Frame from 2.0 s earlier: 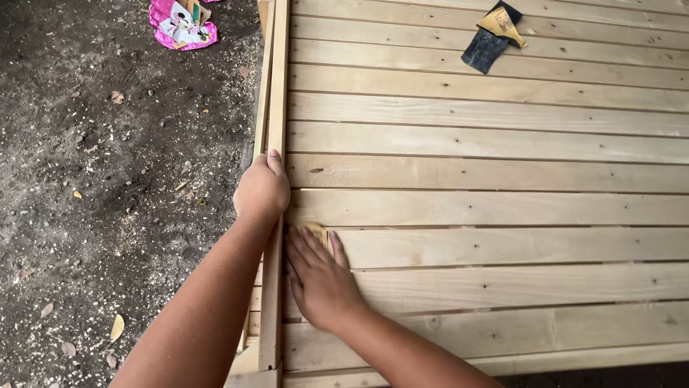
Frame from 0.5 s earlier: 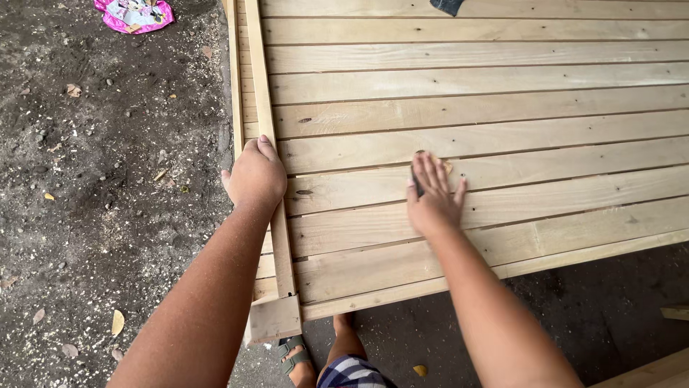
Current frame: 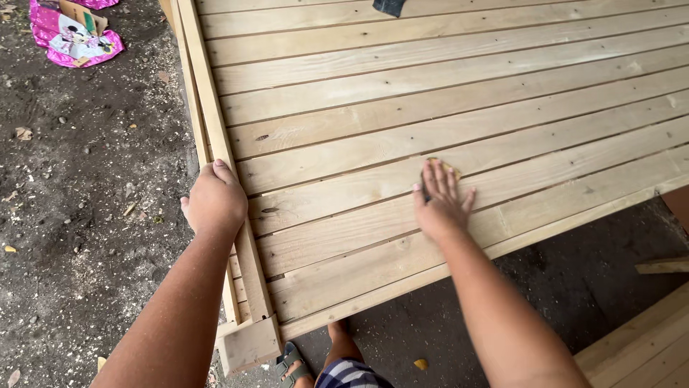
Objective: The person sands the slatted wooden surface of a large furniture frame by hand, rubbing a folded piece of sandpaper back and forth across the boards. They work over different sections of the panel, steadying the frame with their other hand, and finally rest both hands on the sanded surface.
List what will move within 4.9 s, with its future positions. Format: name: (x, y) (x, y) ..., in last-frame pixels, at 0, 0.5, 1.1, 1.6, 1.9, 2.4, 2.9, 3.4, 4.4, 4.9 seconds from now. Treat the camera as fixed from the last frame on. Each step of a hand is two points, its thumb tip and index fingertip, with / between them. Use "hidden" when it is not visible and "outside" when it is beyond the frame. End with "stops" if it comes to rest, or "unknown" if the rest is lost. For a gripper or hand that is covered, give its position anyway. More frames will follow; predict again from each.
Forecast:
folded yellow sandpaper: (440, 177) (339, 194) (297, 223) (291, 246) (287, 226) (287, 243) (289, 244) (308, 227) (356, 201) (384, 194)
left hand: (218, 162)/(221, 170) (215, 161)/(217, 170) (221, 166)/(222, 175) (234, 185)/(228, 195) (234, 183)/(231, 195) (230, 184)/(228, 194) (229, 185)/(226, 194) stops
right hand: (409, 186)/(421, 158) (325, 215)/(319, 179) (284, 264)/(273, 228) (283, 287)/(272, 250) (281, 271)/(273, 239) (284, 296)/(273, 254) (277, 282)/(273, 246) (284, 253)/(287, 216) (313, 222)/(334, 188) (369, 211)/(364, 181)

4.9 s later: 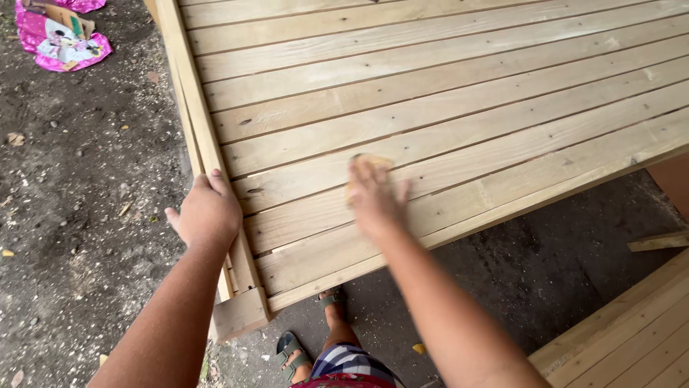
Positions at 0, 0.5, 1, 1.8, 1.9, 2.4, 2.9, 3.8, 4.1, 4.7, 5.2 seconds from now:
folded yellow sandpaper: (368, 176) (383, 180) (273, 220) (419, 172) (456, 161) (402, 170) (319, 199) (393, 173) (338, 192) (311, 201) (401, 169)
left hand: (212, 172)/(211, 185) (208, 174)/(209, 185) (210, 175)/(211, 186) (366, 164)/(354, 137) (370, 156)/(356, 129) (271, 218)/(241, 196) (273, 224)/(243, 211) (269, 219)/(234, 200) (276, 214)/(242, 196) stops
right hand: (354, 192)/(349, 163) (371, 190)/(370, 174) (270, 251)/(266, 215) (416, 193)/(413, 164) (450, 182)/(448, 153) (406, 200)/(393, 168) (323, 230)/(307, 194) (393, 200)/(385, 168) (339, 221)/(328, 189) (318, 227)/(302, 199) (402, 194)/(394, 164)

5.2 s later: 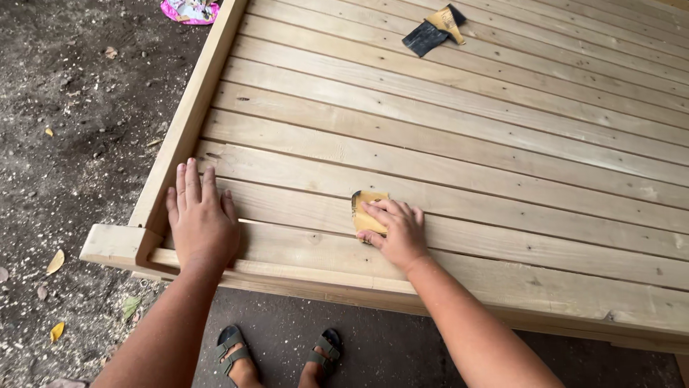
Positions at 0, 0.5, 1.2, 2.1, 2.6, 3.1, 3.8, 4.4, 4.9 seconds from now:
folded yellow sandpaper: (369, 213) (268, 198) (370, 210) (267, 177) (255, 171) (382, 188) (234, 166) (407, 193) (252, 170)
left hand: (225, 192)/(206, 165) (229, 193)/(212, 166) (225, 190)/(202, 164) (181, 158)/(153, 143) (184, 156)/(167, 176) (183, 150)/(168, 166) (191, 154)/(176, 172) (183, 151)/(164, 170) (185, 155)/(168, 174)
right hand: (359, 236)/(366, 206) (263, 221)/(261, 192) (358, 231)/(368, 202) (258, 194)/(263, 164) (246, 193)/(251, 161) (367, 205)/(376, 176) (225, 186)/(230, 153) (392, 210)/(398, 181) (241, 191)/(246, 157)

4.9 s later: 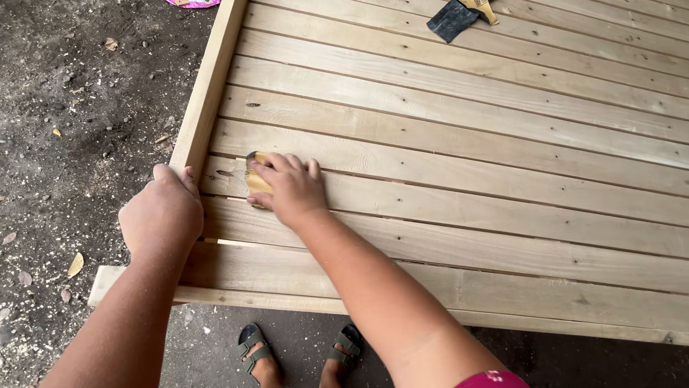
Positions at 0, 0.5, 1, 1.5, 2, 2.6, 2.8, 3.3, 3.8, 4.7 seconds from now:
folded yellow sandpaper: (259, 179) (416, 193) (354, 150) (307, 149) (297, 146) (321, 149) (406, 162) (290, 148) (323, 152) (250, 143)
left hand: (186, 169)/(169, 190) (184, 165)/(168, 186) (187, 173)/(171, 195) (194, 172)/(180, 196) (199, 174)/(185, 196) (197, 171)/(181, 192) (194, 171)/(178, 192) (197, 175)/(183, 199) (195, 174)/(179, 197) (199, 177)/(184, 198)
right hand: (248, 203)/(252, 164) (397, 206)/(411, 176) (346, 168)/(346, 139) (296, 170)/(303, 135) (291, 170)/(297, 134) (310, 172)/(320, 136) (394, 183)/(401, 150) (279, 170)/(286, 133) (312, 174)/(320, 138) (237, 165)/(245, 127)

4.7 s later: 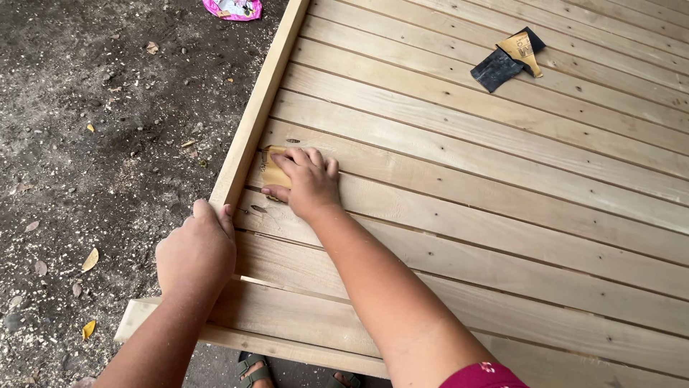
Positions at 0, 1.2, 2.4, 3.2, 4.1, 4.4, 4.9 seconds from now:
folded yellow sandpaper: (277, 171) (385, 170) (301, 148) (395, 173) (444, 186) (329, 159) (346, 163)
left hand: (224, 206)/(206, 225) (248, 143)/(236, 160) (257, 143)/(244, 161) (253, 141)/(239, 160) (253, 140)/(240, 159) (256, 146)/(241, 163) (258, 152)/(233, 118)
right hand: (261, 193)/(273, 155) (372, 191)/(377, 159) (293, 169)/(297, 134) (381, 194)/(390, 161) (425, 203)/(436, 172) (317, 181)/(323, 148) (331, 184)/(339, 151)

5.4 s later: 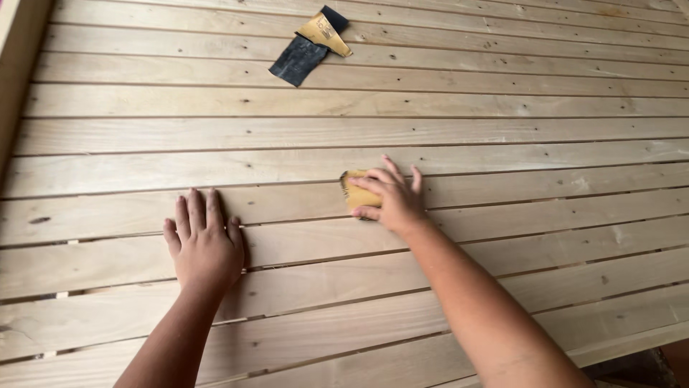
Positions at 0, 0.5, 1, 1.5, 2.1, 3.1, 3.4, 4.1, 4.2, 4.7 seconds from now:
folded yellow sandpaper: (362, 193) (266, 202) (415, 191) (262, 202) (411, 191) (352, 229) (289, 245) (397, 235) (427, 229) (248, 251)
left hand: (232, 218)/(207, 189) (226, 215)/(204, 188) (223, 217)/(201, 188) (226, 218)/(205, 190) (226, 216)/(206, 188) (359, 248)/(362, 213) (288, 261)/(294, 227) (397, 252)/(399, 217) (426, 247)/(424, 215) (251, 267)/(254, 227)
right hand: (352, 217)/(352, 181) (260, 228)/(256, 189) (402, 214)/(401, 181) (256, 230)/(254, 190) (399, 213)/(402, 181) (358, 258)/(390, 207) (403, 260)/(441, 237) (419, 265)/(459, 251) stops

